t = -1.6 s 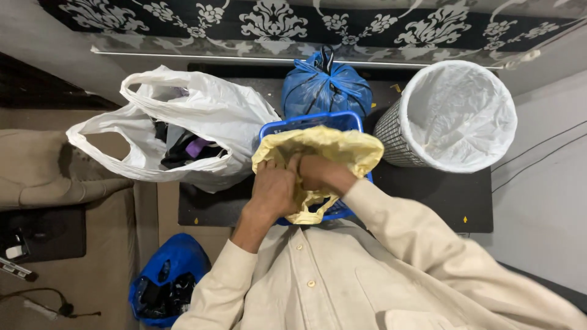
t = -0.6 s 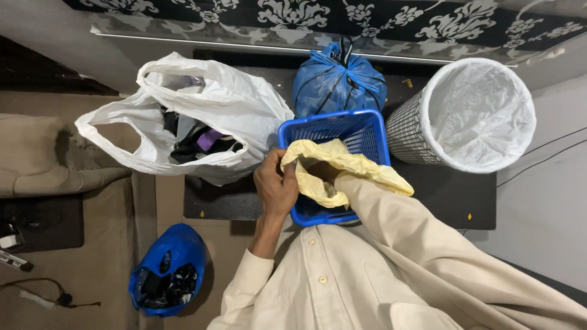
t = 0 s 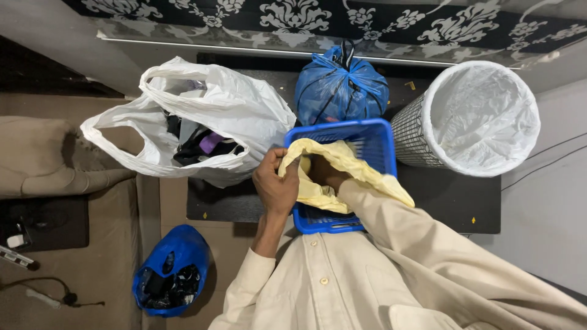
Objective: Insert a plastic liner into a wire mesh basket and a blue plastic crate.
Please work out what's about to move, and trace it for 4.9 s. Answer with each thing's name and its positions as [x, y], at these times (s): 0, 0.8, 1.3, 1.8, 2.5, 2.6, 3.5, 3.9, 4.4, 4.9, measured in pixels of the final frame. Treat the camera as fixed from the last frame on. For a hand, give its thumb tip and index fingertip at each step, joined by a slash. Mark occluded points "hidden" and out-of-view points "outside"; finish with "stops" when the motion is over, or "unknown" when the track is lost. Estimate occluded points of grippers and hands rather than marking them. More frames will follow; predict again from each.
yellow plastic bag: [336, 172] [342, 162] [334, 152] [346, 163] [336, 164] [335, 163] [334, 168] [336, 168] [334, 162] [349, 169]
blue plastic crate: [341, 172] [329, 169] [326, 163] [339, 168] stops
left hand: [296, 157]/[290, 153] [313, 151]/[303, 159] [366, 172]/[364, 166] [358, 155]/[348, 145] [339, 186]/[331, 168] [337, 188]/[329, 171] [321, 186]/[314, 175] [331, 171]/[325, 163] [327, 174]/[324, 166] [342, 184]/[342, 168]
right hand: [308, 174]/[311, 163] [306, 168]/[307, 171] [323, 173]/[322, 172] [331, 166]/[329, 161] [330, 159]/[328, 150] [328, 161]/[326, 152] [323, 158]/[326, 149] [329, 161]/[331, 149] [329, 162]/[327, 151] [342, 163]/[335, 154]

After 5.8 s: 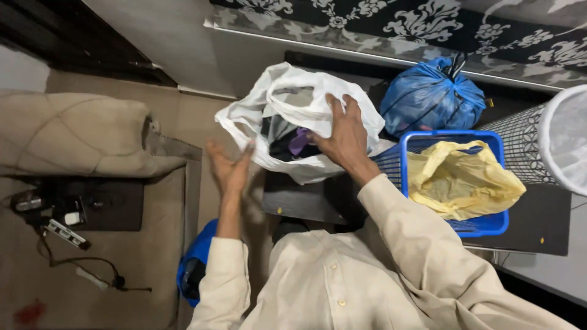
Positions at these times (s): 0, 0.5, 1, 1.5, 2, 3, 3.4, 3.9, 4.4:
yellow plastic bag: [460, 180] [460, 180] [460, 180] [460, 180] [460, 180] [445, 196] [443, 189] [451, 187] [445, 188]
filled white shopping bag: [298, 124] [318, 108] [355, 80] [343, 88] stops
left hand: [250, 145]/[209, 135] [262, 82]/[264, 72] [358, 19]/[365, 12] [325, 74]/[323, 42] [294, 110]/[293, 93] [434, 163]/[413, 151] [419, 154]/[409, 152] [411, 137]/[405, 131] [434, 147]/[423, 140]
right hand: [312, 136]/[331, 96] [387, 86]/[380, 91] [398, 101]/[399, 97] [367, 120]/[397, 97] [377, 134]/[416, 111] [505, 186]/[520, 178] [494, 188]/[497, 183] [519, 192]/[535, 183] [477, 169]/[495, 147]

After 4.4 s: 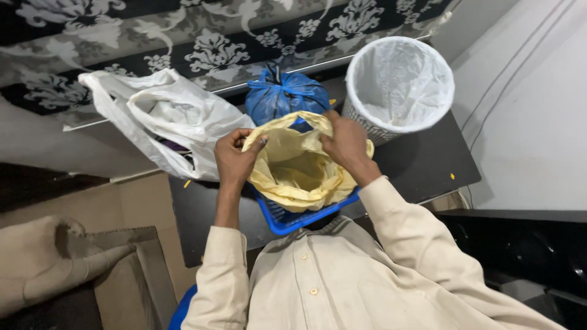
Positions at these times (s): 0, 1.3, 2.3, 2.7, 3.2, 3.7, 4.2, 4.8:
yellow plastic bag: [301, 165] [307, 163] [309, 153] [312, 169] [310, 170] [298, 157] [304, 168] [307, 162]
left hand: [265, 138]/[258, 135] [276, 143]/[263, 132] [260, 163]/[253, 150] [233, 178]/[230, 174] [277, 157]/[263, 142] [244, 126]/[248, 130] [252, 149]/[254, 154] [246, 168]/[235, 158]
right hand: [319, 138]/[322, 115] [350, 155]/[351, 149] [344, 151]/[346, 155] [366, 152]/[367, 155] [328, 137]/[337, 117] [314, 100]/[323, 104] [322, 115]/[325, 125] [352, 136]/[354, 128]

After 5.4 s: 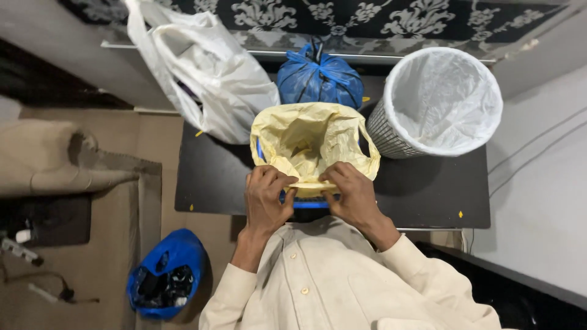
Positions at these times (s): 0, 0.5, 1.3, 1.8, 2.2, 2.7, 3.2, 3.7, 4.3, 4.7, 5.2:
yellow plastic bag: [314, 147] [308, 155] [300, 158] [303, 150] stops
blue plastic crate: [312, 158] [304, 168] [297, 173] stops
left hand: [293, 191]/[295, 180] [291, 220]/[281, 199] [259, 196]/[253, 195] [269, 183]/[276, 186] [263, 190]/[272, 194] [264, 194]/[276, 201] [271, 203]/[277, 203] [258, 200]/[251, 192] [293, 211]/[296, 199] [287, 211]/[291, 201] [286, 206]/[288, 200]
right hand: [324, 196]/[324, 182] [324, 217]/[322, 199] [308, 214]/[308, 206] [287, 213]/[290, 207] [294, 209]/[294, 218] [304, 198]/[303, 197] [305, 209]/[305, 208] [318, 203]/[313, 205] [329, 200]/[326, 199] [358, 183]/[351, 180] [360, 173]/[357, 179]

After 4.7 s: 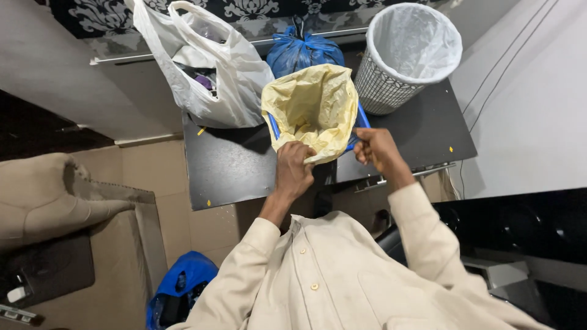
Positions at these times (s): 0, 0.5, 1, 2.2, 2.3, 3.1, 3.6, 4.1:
yellow plastic bag: [310, 111] [311, 110] [320, 110] [314, 114] [315, 114] [314, 104] [308, 104] [315, 99]
blue plastic crate: [316, 118] [315, 117] [335, 110] [324, 124] [325, 123] [329, 109] [321, 108] [329, 102]
left hand: [309, 166]/[312, 154] [307, 162]/[309, 153] [339, 162]/[334, 143] [346, 163]/[346, 162] [345, 156]/[347, 161] [331, 150]/[327, 153] [330, 150]/[326, 148] [330, 148]/[322, 146]
right hand: [362, 131]/[355, 132] [361, 124]/[360, 129] [359, 132]/[361, 139] [356, 134]/[357, 143] [354, 135]/[356, 143] [354, 128]/[354, 135] [344, 124]/[348, 130] [351, 127]/[352, 137]

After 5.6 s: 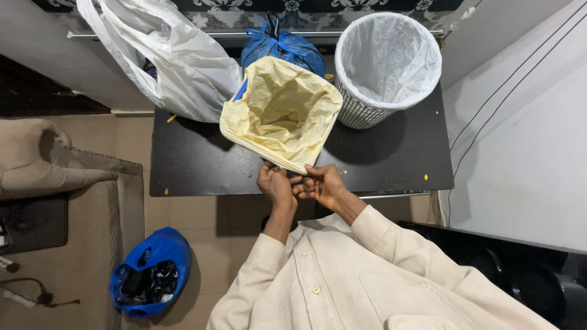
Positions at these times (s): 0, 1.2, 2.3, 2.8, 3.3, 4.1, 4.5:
yellow plastic bag: [280, 114] [279, 114] [278, 117] [268, 114] [268, 105] [273, 113] [272, 121]
blue plastic crate: [282, 117] [280, 117] [279, 120] [269, 118] [268, 111] [273, 117] [272, 124]
left hand: [281, 167]/[278, 159] [285, 169]/[286, 171] [285, 172]/[286, 171] [264, 170]/[265, 168] [235, 167]/[234, 164] [229, 115]/[209, 96] [231, 118]/[221, 108]
right hand: [310, 163]/[300, 174] [309, 164]/[298, 173] [304, 172]/[299, 173] [288, 157]/[292, 154] [251, 148]/[258, 144] [263, 148]/[268, 137] [274, 121]/[281, 108]

